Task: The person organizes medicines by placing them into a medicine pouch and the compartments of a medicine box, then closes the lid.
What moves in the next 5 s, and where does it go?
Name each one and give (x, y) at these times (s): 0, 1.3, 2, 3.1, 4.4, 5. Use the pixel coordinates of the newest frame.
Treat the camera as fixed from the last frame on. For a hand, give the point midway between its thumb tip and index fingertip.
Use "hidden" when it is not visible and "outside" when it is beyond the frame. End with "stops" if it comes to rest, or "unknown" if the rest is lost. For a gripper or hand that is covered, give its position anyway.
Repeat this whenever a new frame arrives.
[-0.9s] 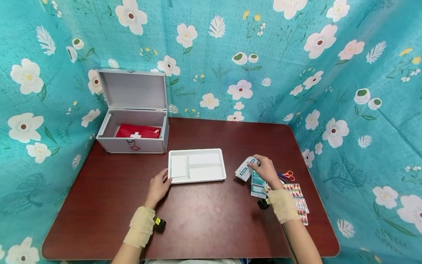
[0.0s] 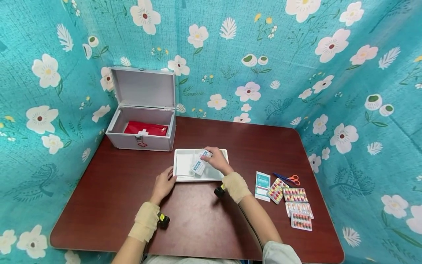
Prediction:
white and blue bandage packet: (201, 162) (184, 165) (184, 165) (184, 165) hidden hidden
teal and white sachet: (262, 186) (262, 186) (262, 186) (253, 176) (185, 164) (183, 165)
right hand: (205, 156) (188, 155) (258, 167) (259, 174) (188, 160) (185, 162)

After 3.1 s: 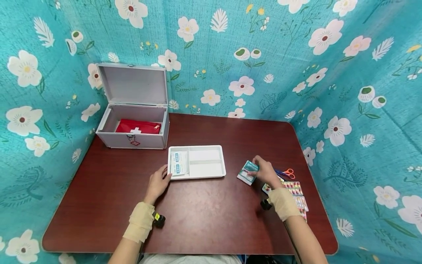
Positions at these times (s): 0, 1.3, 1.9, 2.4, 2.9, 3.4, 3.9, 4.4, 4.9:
teal and white sachet: (248, 172) (179, 162) (177, 163) (180, 164) stops
small blister pack of red and dark capsules: (297, 214) (297, 214) (297, 214) (297, 214) (297, 214) (296, 213) (289, 206) (267, 189) (246, 174)
right hand: (254, 170) (182, 157) (179, 160) (218, 164) (293, 201) (298, 211) (292, 204) (268, 183) (246, 169)

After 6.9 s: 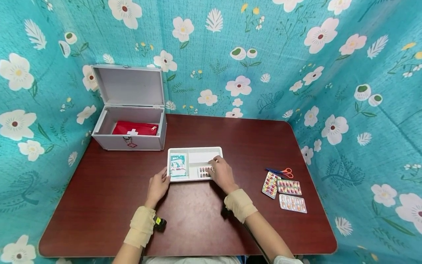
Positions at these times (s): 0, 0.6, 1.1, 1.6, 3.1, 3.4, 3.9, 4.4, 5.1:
silver blister pack of orange pills: (293, 203) (293, 203) (293, 203) (293, 204) (234, 174) (220, 170) (208, 172) stops
right hand: (212, 168) (268, 173) (301, 201) (299, 207) (239, 171) (226, 167) (213, 169) (212, 170) (277, 175)

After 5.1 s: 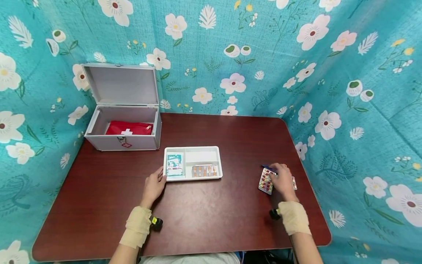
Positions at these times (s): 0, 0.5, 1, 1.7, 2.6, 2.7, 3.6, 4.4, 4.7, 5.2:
blister pack of red and yellow capsules: (292, 183) (284, 184) (282, 190) (260, 173) (204, 170) stops
blister pack of purple and yellow capsules: (267, 181) (267, 181) (267, 181) (267, 181) (267, 181) (267, 181) (267, 181) (264, 179) (260, 176) (231, 167)
right hand: (272, 171) (291, 186) (289, 192) (267, 171) (209, 165) (209, 165) (262, 165) (272, 183) (270, 177) (240, 165)

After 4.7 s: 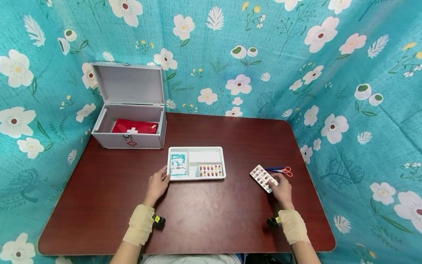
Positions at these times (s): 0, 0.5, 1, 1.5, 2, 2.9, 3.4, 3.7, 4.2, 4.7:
blister pack of purple and yellow capsules: (264, 178) (236, 168) (216, 169) (210, 171) stops
blue plastic tweezers: (274, 169) (274, 169) (274, 169) (274, 169) (274, 169) (274, 170) (272, 163) (260, 158) (229, 155) (211, 156)
right hand: (274, 179) (245, 166) (224, 165) (219, 167) (225, 165) (282, 171) (279, 167) (267, 163) (235, 158) (217, 158)

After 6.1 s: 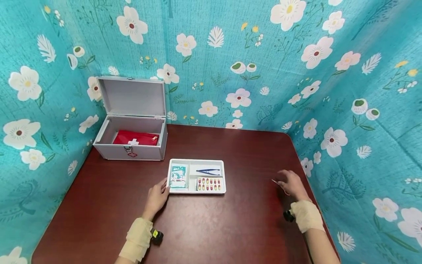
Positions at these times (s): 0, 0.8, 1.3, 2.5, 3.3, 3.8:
small orange-handled scissors: (280, 186) (281, 185) (281, 186) (211, 166) (207, 167) (206, 168)
right hand: (282, 178) (292, 192) (289, 194) (219, 170) (215, 166) (229, 165)

